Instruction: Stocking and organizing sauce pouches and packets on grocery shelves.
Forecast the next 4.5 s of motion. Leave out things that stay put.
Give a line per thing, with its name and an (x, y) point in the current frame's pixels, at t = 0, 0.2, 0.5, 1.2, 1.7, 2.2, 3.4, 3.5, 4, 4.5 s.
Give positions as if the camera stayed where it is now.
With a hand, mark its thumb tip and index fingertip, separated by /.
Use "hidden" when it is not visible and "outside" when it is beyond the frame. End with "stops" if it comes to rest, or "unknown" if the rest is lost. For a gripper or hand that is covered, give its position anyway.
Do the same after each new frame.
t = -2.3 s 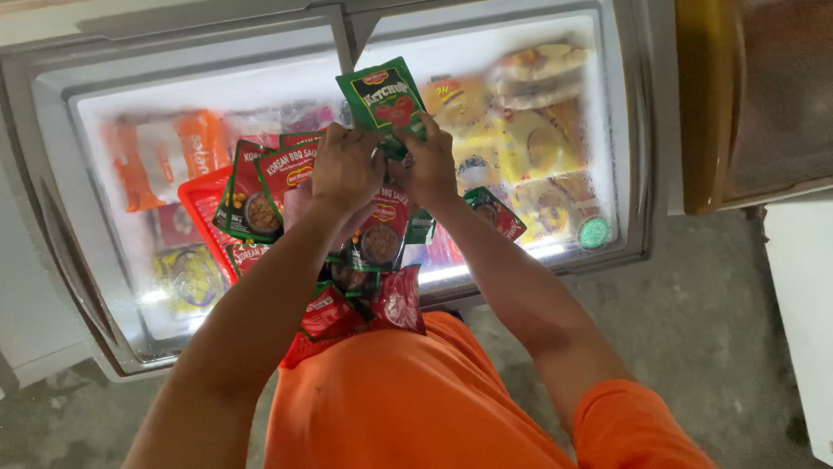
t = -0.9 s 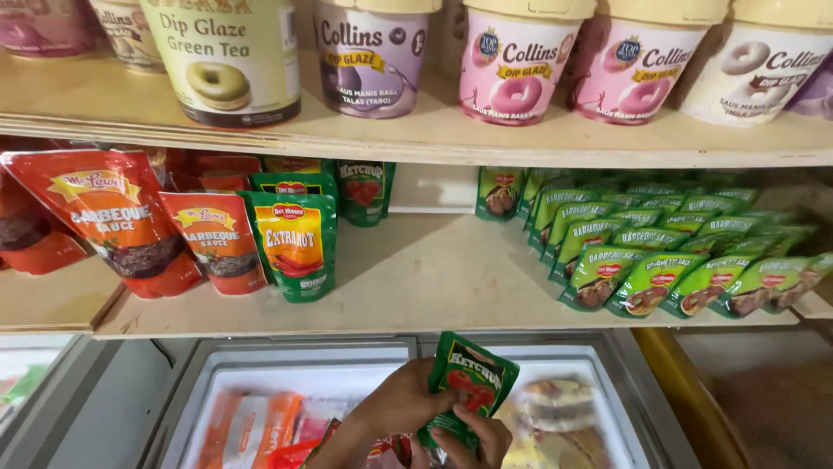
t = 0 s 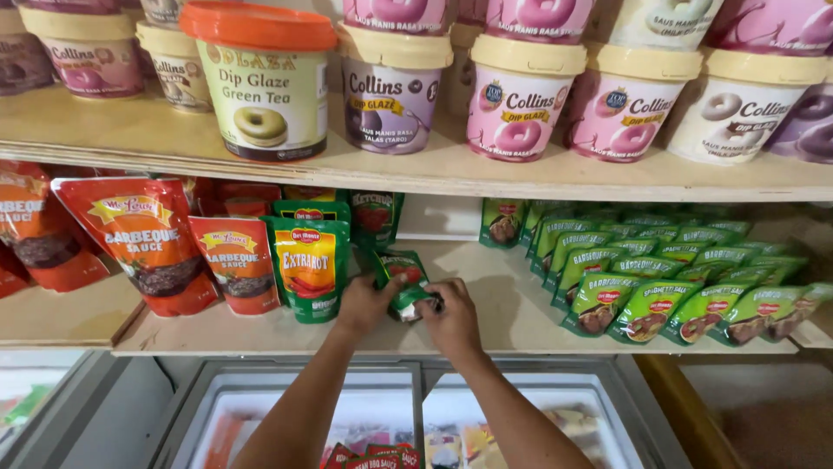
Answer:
green Del Monte ketchup pouch: (402, 280) (404, 267) (408, 262) (416, 263) (412, 265) (414, 261) (421, 271) (423, 272) (434, 256) (444, 260)
left hand: (406, 279)/(389, 284) (412, 279)/(392, 267) (413, 305)/(399, 263) (401, 296)/(390, 273) (405, 298)/(390, 268) (406, 299)/(393, 277) (402, 306)/(395, 269) (404, 307)/(396, 270) (417, 295)/(401, 253) (426, 280)/(418, 257)
right hand: (420, 304)/(429, 290) (426, 296)/(435, 282) (439, 291)/(436, 280) (436, 298)/(443, 282) (440, 301)/(451, 284) (431, 302)/(446, 281) (440, 313)/(442, 274) (454, 287)/(447, 275) (475, 261)/(468, 260) (494, 258)/(484, 258)

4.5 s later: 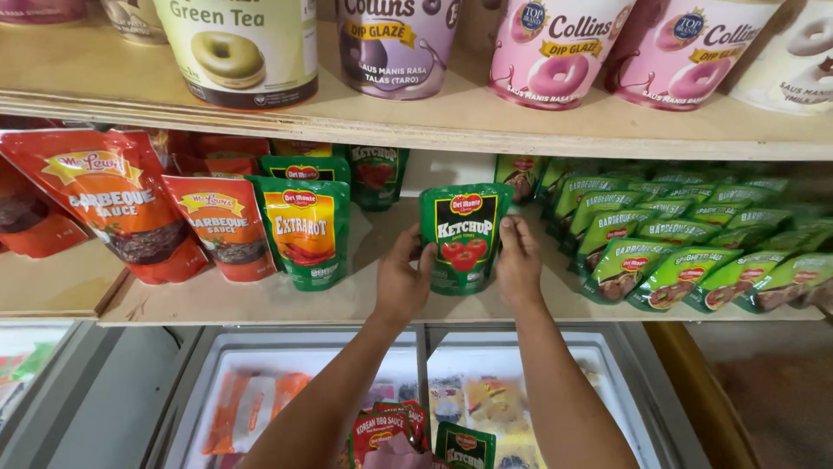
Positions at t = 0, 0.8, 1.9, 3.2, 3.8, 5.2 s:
green Del Monte ketchup pouch: (463, 238) (426, 210) (373, 185) (381, 195) stops
left hand: (433, 246)/(424, 220) (425, 287)/(399, 264) (426, 288)/(401, 266) (429, 289)/(408, 262) (416, 354)/(421, 335) (454, 426)/(446, 420)
right hand: (507, 220)/(496, 220) (425, 239)/(441, 229) (387, 211)/(394, 195) (413, 243)/(421, 223) (440, 328)/(438, 320) (466, 420)/(478, 417)

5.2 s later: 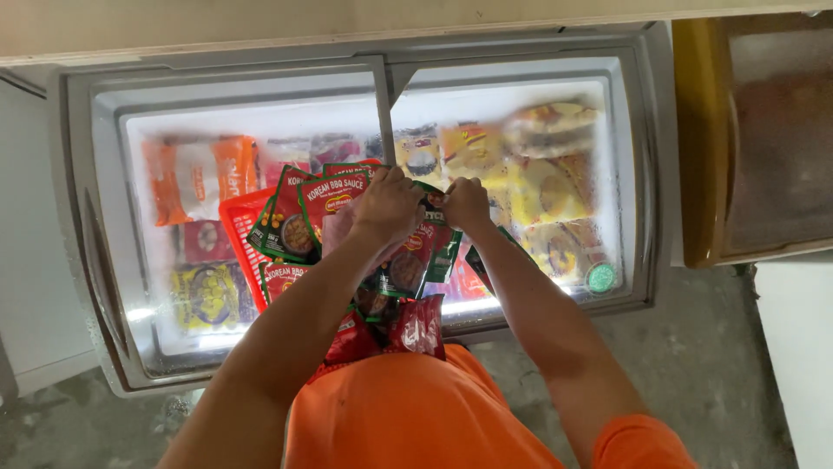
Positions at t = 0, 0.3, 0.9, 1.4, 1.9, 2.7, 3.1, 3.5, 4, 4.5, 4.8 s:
green Del Monte ketchup pouch: (440, 228) (441, 251) (422, 204) (433, 56) outside outside outside outside outside outside outside
left hand: (423, 211)/(413, 204) (432, 209)/(429, 185) (425, 172)/(413, 167) (428, 120)/(436, 60) outside (372, 18)/outside (341, 36)/outside (345, 59)/outside (328, 44)/outside (345, 47)/outside (330, 23)/outside
right hand: (437, 198)/(451, 194) (432, 205)/(434, 199) (435, 165)/(438, 157) outside outside (454, 16)/outside (430, 59)/outside outside outside (414, 18)/outside outside

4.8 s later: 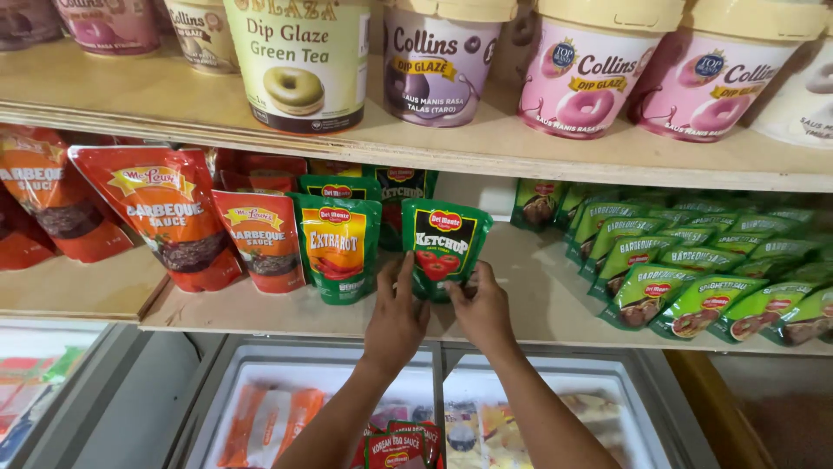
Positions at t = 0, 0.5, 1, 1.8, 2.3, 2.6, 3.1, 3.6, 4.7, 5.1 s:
green Del Monte ketchup pouch: (441, 249) (413, 222) (417, 227) (427, 235) (410, 236) (409, 231) stops
left hand: (428, 303)/(407, 253) (429, 309)/(411, 264) (428, 304)/(401, 257) (428, 300)/(399, 257) (427, 301)/(393, 255) (425, 306)/(395, 258) (422, 297)/(405, 258) (423, 304)/(404, 266) (362, 298)/(327, 282) (362, 304)/(330, 291)
right hand: (448, 285)/(465, 268) (424, 258)/(439, 240) (453, 247)/(451, 246) (453, 250)/(453, 247) (438, 247)/(437, 248) (416, 272)/(454, 223) (414, 263)/(448, 216) (409, 269)/(434, 230) (403, 267)/(430, 225) (406, 276)/(446, 233)

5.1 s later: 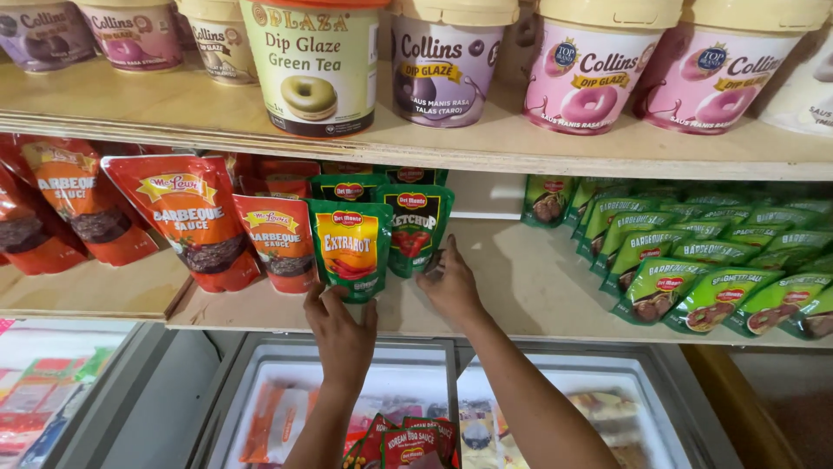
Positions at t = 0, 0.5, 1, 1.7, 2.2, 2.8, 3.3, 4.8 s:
green Del Monte ketchup pouch: (413, 229) (405, 271) stops
green and yellow Extra Hot sauce pouch: (350, 249) (355, 285) stops
red and green Korean BBQ sauce packet: hidden outside outside outside (505, 446) (440, 392) (406, 428) (454, 368)
red plastic basket of sauce packets: (401, 444) (401, 444) (401, 444) (401, 444) (401, 444) (401, 444) (401, 444) (442, 430)
left hand: (372, 303)/(341, 290) (434, 382)/(432, 369) (488, 447)/(485, 431) outside/(486, 462) (493, 445)/(488, 436) (415, 421)/(398, 392) (379, 416)/(372, 408) (386, 378)/(374, 367)
right hand: (416, 276)/(454, 233) (476, 344)/(473, 337) (498, 431)/(503, 416) outside (502, 444)/(510, 438) (464, 394)/(472, 402) (420, 461)/(443, 414) (469, 389)/(483, 385)

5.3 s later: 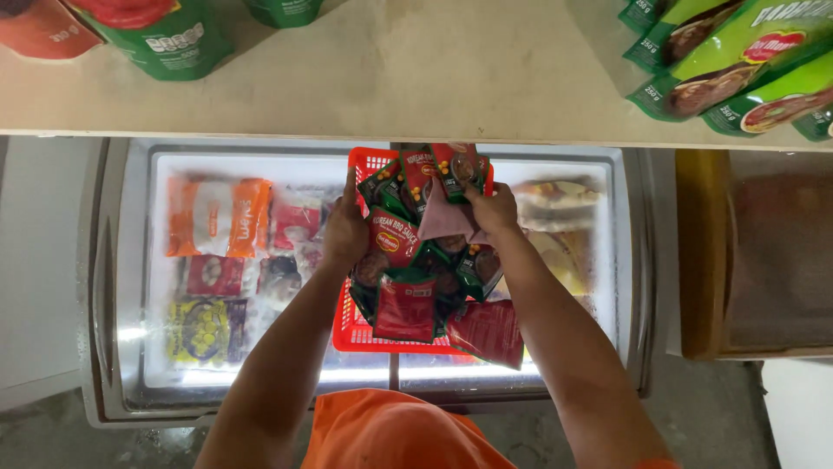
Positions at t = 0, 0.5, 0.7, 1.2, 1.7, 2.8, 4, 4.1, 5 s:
green Del Monte ketchup pouch: (282, 12) (282, 12) (282, 12) (282, 12) (282, 12) outside outside outside outside
green and yellow Extra Hot sauce pouch: (163, 33) (163, 33) (163, 33) (163, 33) (163, 33) outside outside outside outside
red and green Korean BBQ sauce packet: (459, 169) (449, 164) (447, 171) (453, 185) hidden (453, 383) stops
red plastic basket of sauce packets: (413, 251) (418, 247) (412, 255) (415, 283) (361, 434) stops
left hand: (357, 211)/(347, 168) (354, 207)/(341, 161) (360, 209)/(341, 167) (372, 206)/(349, 180) (362, 231)/(351, 215) (161, 96)/outside (149, 84)/outside (146, 82)/outside (144, 87)/outside
right hand: (465, 187)/(484, 188) (450, 199)/(456, 161) (453, 199)/(465, 153) (427, 208)/(435, 173) (378, 186)/(371, 168) outside outside outside outside

